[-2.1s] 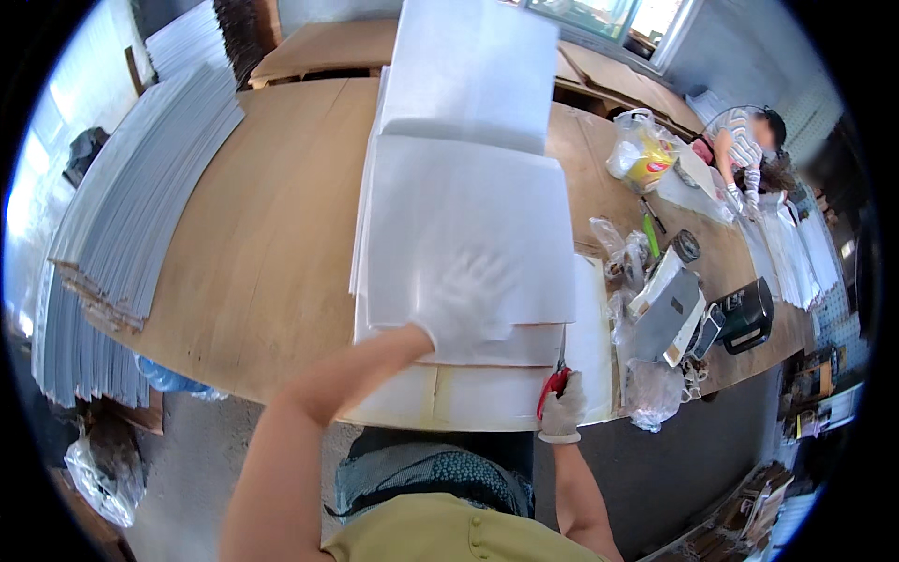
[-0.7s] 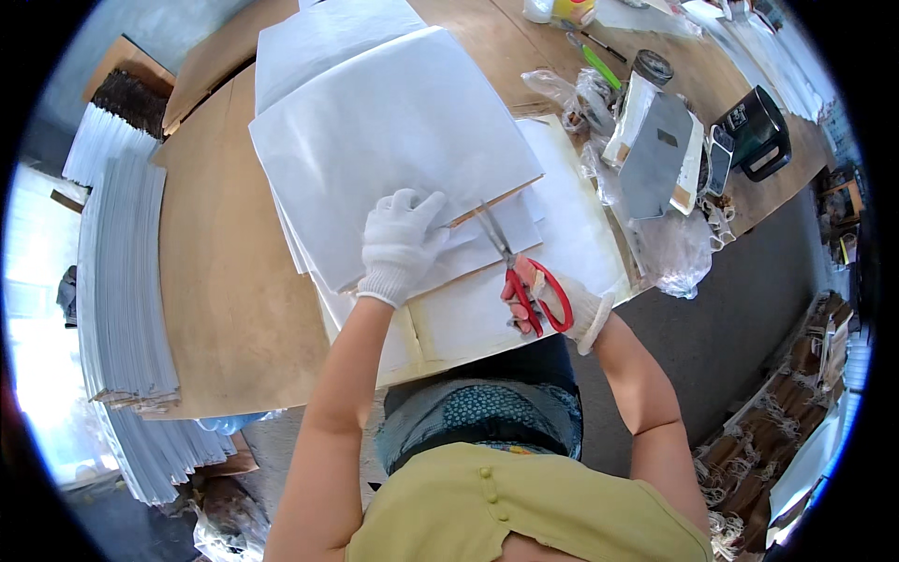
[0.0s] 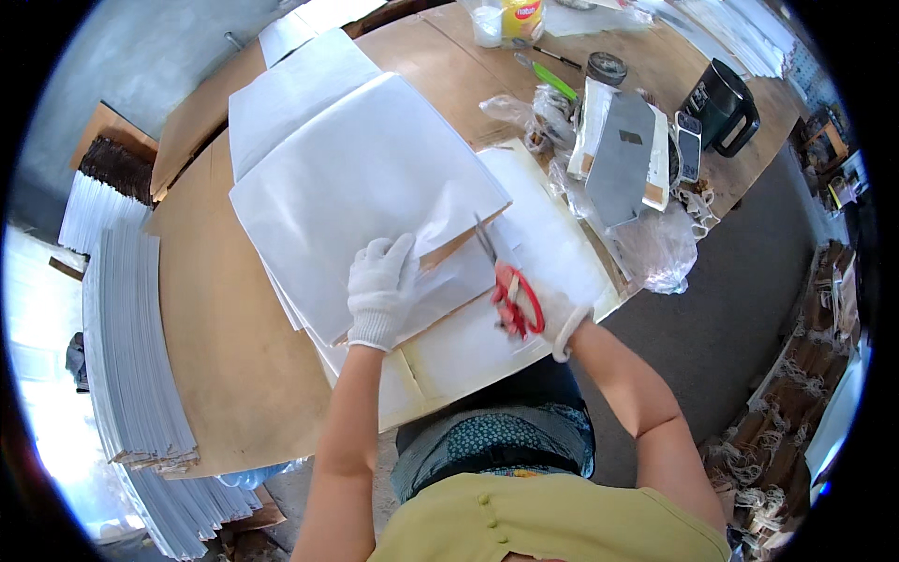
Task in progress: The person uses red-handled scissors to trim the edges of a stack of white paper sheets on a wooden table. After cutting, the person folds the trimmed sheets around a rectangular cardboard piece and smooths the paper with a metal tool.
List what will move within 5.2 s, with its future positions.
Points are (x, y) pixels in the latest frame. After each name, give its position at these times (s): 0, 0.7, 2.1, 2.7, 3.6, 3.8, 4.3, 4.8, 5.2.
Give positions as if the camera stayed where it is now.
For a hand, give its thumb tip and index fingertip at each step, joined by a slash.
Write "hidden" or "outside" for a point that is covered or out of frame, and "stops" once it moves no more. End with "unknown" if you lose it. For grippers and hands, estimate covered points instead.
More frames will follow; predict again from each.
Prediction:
red-handled scissors: (506, 281) (380, 364) (440, 348) (437, 381) (512, 273) (503, 281) (394, 374) (389, 366) (464, 309)
white paper sheet with brown backing: (365, 192) (357, 200) (358, 197) (294, 142) (274, 130) (274, 130) (274, 130) (274, 130) hidden
white paper sheet with brown backing: hidden hidden hidden (357, 232) (366, 191) (364, 195) (351, 198) (355, 194) (245, 145)
left hand: (411, 260)/(408, 239) (400, 257)/(411, 240) (403, 256)/(408, 241) (284, 145)/(277, 129) (411, 262)/(407, 244) (406, 264)/(404, 245) (401, 258)/(400, 241) (384, 250)/(382, 239) (286, 147)/(274, 112)
right hand: (495, 270)/(498, 305) (372, 368)/(386, 391) (432, 338)/(436, 364) (429, 379)/(427, 392) (502, 260)/(505, 300) (495, 272)/(495, 300) (376, 374)/(396, 391) (373, 370)/(388, 384) (461, 303)/(454, 336)

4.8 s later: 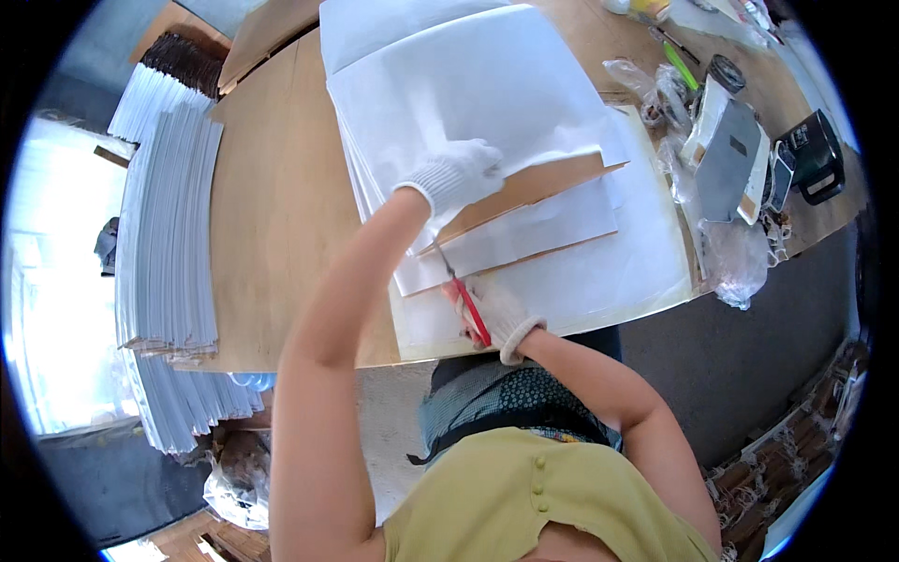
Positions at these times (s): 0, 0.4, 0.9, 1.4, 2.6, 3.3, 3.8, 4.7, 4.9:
red-handled scissors: (461, 292) (557, 253) (563, 234) (579, 261) (529, 292) (567, 261) (592, 247) (463, 285) (474, 314)
white paper sheet with brown backing: (464, 110) (363, 27) (365, 9) (365, 9) hidden hidden hidden hidden hidden
white paper sheet with brown backing: hidden (502, 119) (502, 119) (489, 110) (397, 12) (399, 21) stops
white paper sheet with brown backing: hidden hidden hidden hidden (486, 121) (477, 117) (476, 113) (461, 111) (452, 119)
left hand: (489, 171)/(488, 160) (442, 26)/outside (524, 203)/(518, 166) (529, 183)/(514, 155) outside (518, 201)/(511, 174) (500, 194)/(506, 174) (508, 153)/(512, 159) (463, 102)/(459, 95)
right hand: (444, 292)/(453, 312) (557, 246)/(538, 278) (582, 205)/(543, 254) (578, 234)/(562, 280) (524, 291)/(525, 310) (583, 233)/(553, 282) (590, 231)/(579, 265) (450, 286)/(463, 313) (477, 315)/(479, 324)

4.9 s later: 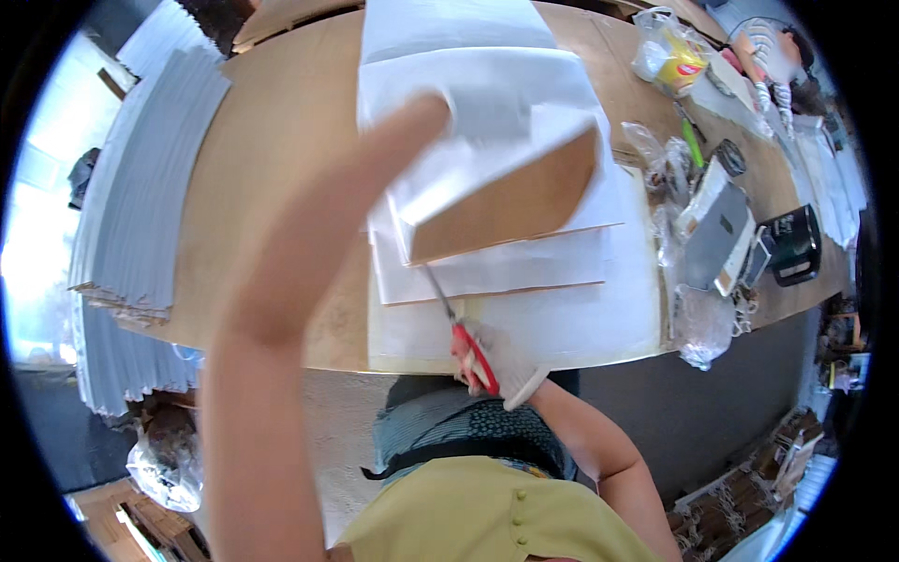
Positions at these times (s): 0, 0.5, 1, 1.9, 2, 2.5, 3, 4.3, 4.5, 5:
red-handled scissors: (461, 334) (623, 302) (609, 320) (606, 311) (603, 311) (591, 300) (590, 293) (578, 297) (598, 304) (570, 286)
white paper sheet with brown backing: (485, 140) (479, 8) stops
left hand: (511, 130)/(507, 121) (324, 72)/(299, 50) (298, 222)/(284, 213) (295, 221)/(281, 212) (293, 222)/(279, 213) (292, 215)/(276, 207) (298, 218)/(287, 208) (305, 228)/(301, 222) (392, 217)/(375, 194) (534, 244)/(535, 213)
right hand: (463, 336)/(463, 345) (613, 309)/(613, 301) (604, 326)/(614, 323) (598, 319)/(611, 311) (597, 320)/(609, 311) (586, 320)/(601, 310) (585, 310)/(598, 302) (577, 316)/(592, 305) (589, 313)/(601, 299) (596, 261)/(544, 298)

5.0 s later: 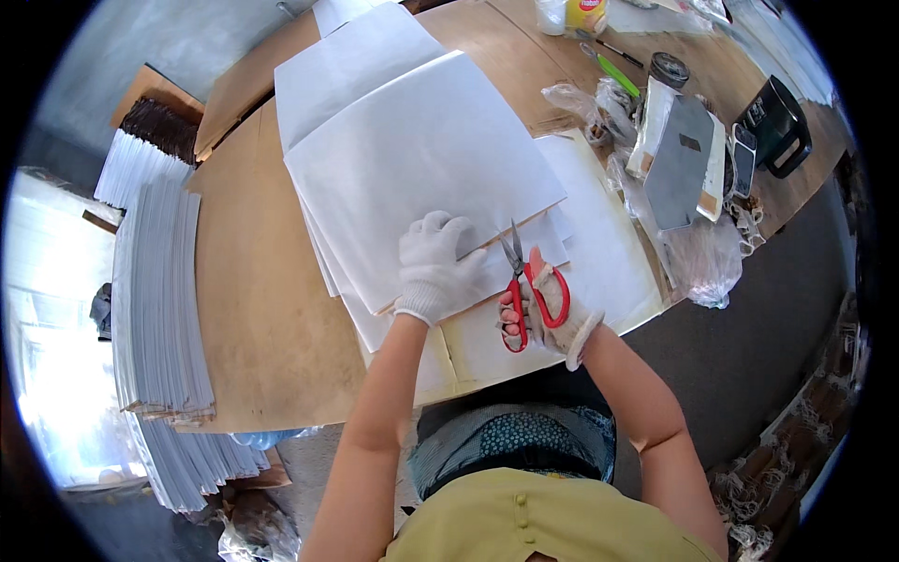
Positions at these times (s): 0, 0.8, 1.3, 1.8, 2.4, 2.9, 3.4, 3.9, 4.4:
red-handled scissors: (524, 281) (548, 279) (421, 339) (419, 346) (512, 288) (524, 297) (520, 269) (561, 252) (430, 338)
white paper sheet with brown backing: (421, 171) (419, 170) (404, 172) (401, 170) (320, 53) stops
left hand: (477, 254)/(466, 225) (460, 245)/(460, 225) (457, 239)/(464, 220) (441, 232)/(437, 221) (453, 223)/(450, 195) (479, 247)/(469, 220) (479, 244)/(468, 219) (462, 241)/(467, 223) (459, 225)/(464, 215)
right hand: (538, 246)/(505, 302) (543, 267)/(537, 302) (406, 340)/(422, 363) (406, 346)/(423, 368) (523, 262)/(493, 311) (524, 282)/(515, 323) (534, 245)/(504, 295) (560, 239)/(554, 274) (416, 343)/(429, 365)

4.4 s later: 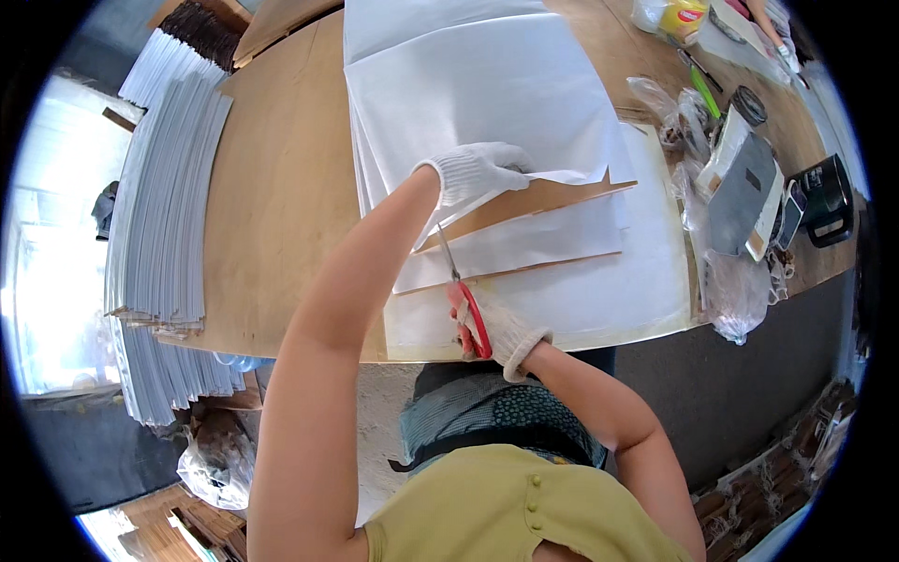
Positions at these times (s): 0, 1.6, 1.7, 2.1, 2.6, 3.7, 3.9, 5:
red-handled scissors: (464, 292) (599, 267) (599, 268) (581, 272) (578, 269) stops
white paper sheet with brown backing: (478, 112) outside stops
left hand: (525, 182)/(528, 173) (546, 296)/(549, 265) (548, 298)/(551, 269) (540, 291)/(547, 279) stops
right hand: (450, 294)/(455, 320) (583, 279)/(584, 276) (585, 278)/(584, 279) (575, 283)/(577, 277) (579, 282)/(583, 272) stops

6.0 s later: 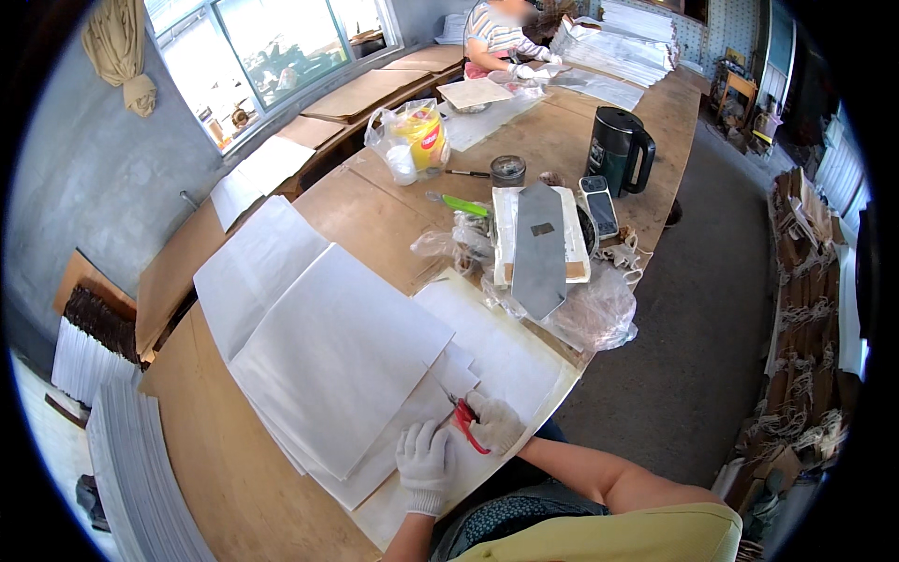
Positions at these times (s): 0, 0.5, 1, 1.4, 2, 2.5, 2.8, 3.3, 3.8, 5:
left hand: (449, 442)/(446, 433) (450, 443)/(447, 434) (448, 444)/(446, 434) (448, 442)/(445, 433) (449, 444)/(446, 433) (447, 442)/(445, 434) (447, 443)/(445, 433) (449, 446)/(446, 434) (401, 404)/(387, 384) (393, 402)/(382, 387)
right hand: (471, 418)/(470, 410) (471, 418)/(470, 412) (469, 420)/(468, 411) (468, 419)/(468, 409) (468, 420)/(470, 410) (468, 420)/(470, 411) (464, 419)/(471, 410) (469, 411)/(466, 398) (452, 386)/(436, 437) (461, 402)/(467, 427)

